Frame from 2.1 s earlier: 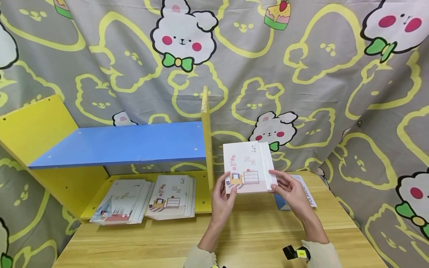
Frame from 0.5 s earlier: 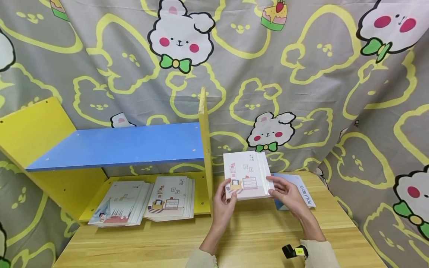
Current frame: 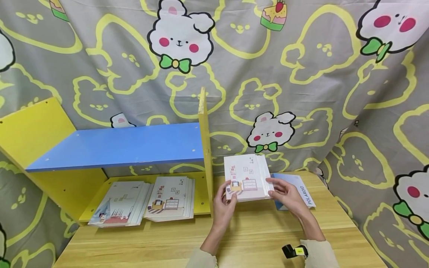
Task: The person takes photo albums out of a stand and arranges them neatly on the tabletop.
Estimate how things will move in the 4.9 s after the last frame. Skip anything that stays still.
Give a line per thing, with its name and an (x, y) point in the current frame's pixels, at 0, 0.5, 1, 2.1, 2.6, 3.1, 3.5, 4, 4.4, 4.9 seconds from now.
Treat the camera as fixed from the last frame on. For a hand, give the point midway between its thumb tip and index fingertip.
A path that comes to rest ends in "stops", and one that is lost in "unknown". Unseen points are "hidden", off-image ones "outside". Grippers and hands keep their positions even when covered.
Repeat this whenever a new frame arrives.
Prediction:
white photo album with room illustration: (247, 178) (247, 180) (247, 182) (247, 186) (247, 187) (246, 187) stops
left hand: (234, 190) (235, 191) (235, 192) (235, 195) (234, 197) stops
right hand: (269, 187) (270, 188) (269, 190) (268, 193) (267, 193) (267, 194) (267, 195) stops

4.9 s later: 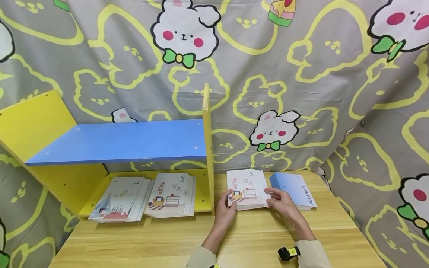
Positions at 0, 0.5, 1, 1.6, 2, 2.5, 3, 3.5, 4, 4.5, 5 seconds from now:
left hand: (235, 198) (235, 199) (235, 199) (235, 199) (236, 199) (237, 199) (236, 197) (236, 196) (235, 199) (236, 202) (232, 207)

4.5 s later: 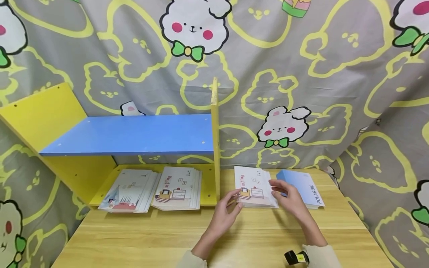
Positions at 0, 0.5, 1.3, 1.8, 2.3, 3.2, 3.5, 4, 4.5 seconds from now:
left hand: (242, 199) (238, 204) (228, 204) (220, 203) (211, 200) (191, 191) (186, 189) (177, 187) (166, 186)
right hand: (272, 187) (271, 188) (263, 193) (258, 195) (252, 196) (240, 196) (237, 198) (232, 198) (228, 198)

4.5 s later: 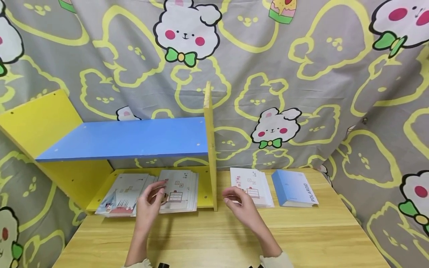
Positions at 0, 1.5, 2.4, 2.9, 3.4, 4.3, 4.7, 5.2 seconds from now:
left hand: (162, 188) (146, 192) (147, 197) (149, 197) (150, 199) (153, 200) (154, 199) (157, 198)
right hand: (223, 198) (209, 202) (205, 204) (203, 205) (199, 206) (195, 207) (191, 205) (189, 203)

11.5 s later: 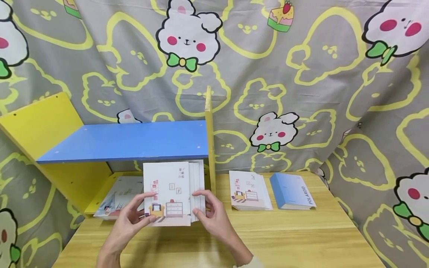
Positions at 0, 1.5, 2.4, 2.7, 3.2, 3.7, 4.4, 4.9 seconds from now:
white photo album with room illustration: (174, 193) (182, 189) (195, 186) (200, 185) (210, 184) (219, 184) (231, 182) (238, 180)
left hand: (153, 205) (160, 203) (174, 200) (179, 199) (188, 198) (197, 196) (209, 195) (217, 193)
right hand: (193, 204) (204, 204) (218, 200) (224, 200) (234, 198) (243, 198) (256, 196) (264, 195)

